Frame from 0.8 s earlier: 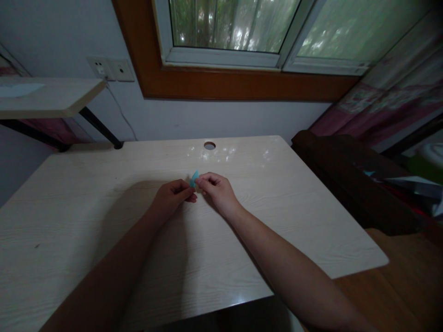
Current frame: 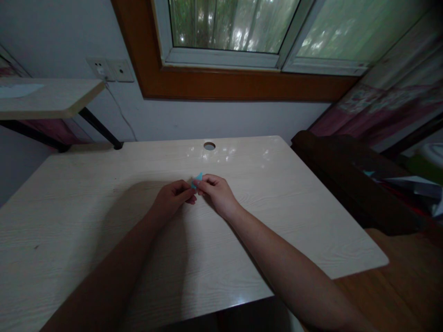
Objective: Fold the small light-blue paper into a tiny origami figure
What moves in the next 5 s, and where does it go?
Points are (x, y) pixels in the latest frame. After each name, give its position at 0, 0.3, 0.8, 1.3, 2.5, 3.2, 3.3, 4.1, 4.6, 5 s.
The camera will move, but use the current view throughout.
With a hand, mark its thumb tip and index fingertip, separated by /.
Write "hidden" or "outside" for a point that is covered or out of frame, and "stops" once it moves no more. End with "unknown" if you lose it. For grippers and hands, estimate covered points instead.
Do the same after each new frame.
small light-blue folded paper: (197, 181) (198, 181) (200, 179) (198, 183) (196, 180) (187, 183) (187, 184) (193, 186) (191, 184) (191, 182)
left hand: (196, 191)/(193, 195) (194, 191)/(193, 195) (195, 191)/(193, 196) (198, 192)/(197, 199) (190, 184)/(194, 193) (187, 182)/(184, 174) (188, 183)/(185, 175) (192, 191)/(192, 184) (188, 187)/(188, 182) (189, 189)/(189, 186)

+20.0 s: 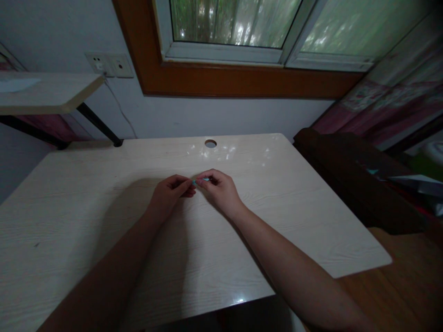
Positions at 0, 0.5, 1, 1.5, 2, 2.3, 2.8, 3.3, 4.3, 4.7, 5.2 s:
left hand: (192, 181)/(191, 183) (189, 180)/(188, 182) (191, 180)/(191, 182) (191, 180)/(191, 182) (192, 181)/(191, 184) (191, 181)/(190, 184) (192, 181)/(193, 184) (193, 181)/(192, 185) (186, 177)/(187, 181) (195, 184)/(195, 191) (197, 187)/(196, 193)
right hand: (199, 181)/(198, 180) (200, 178)/(200, 178) (199, 180)/(199, 180) (201, 178)/(200, 178) (201, 178)/(200, 179) (200, 178)/(201, 178) (199, 180)/(199, 178) (200, 178)/(203, 171) (202, 175)/(207, 170) (199, 179)/(203, 170) (196, 182)/(199, 167)

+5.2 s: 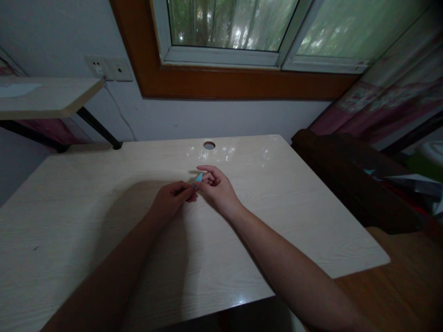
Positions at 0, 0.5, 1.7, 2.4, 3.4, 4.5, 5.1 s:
left hand: (196, 189)/(196, 195) (197, 191)/(197, 196) (192, 185)/(193, 190) (192, 185)/(196, 190) (192, 185)/(193, 186) (189, 185)/(186, 180) (189, 184)/(185, 180)
right hand: (196, 184)/(198, 169) (196, 183)/(202, 175) (197, 181)/(197, 179) (199, 179)/(204, 174) (195, 182)/(199, 178) (194, 186)/(192, 187) (193, 186)/(195, 183)

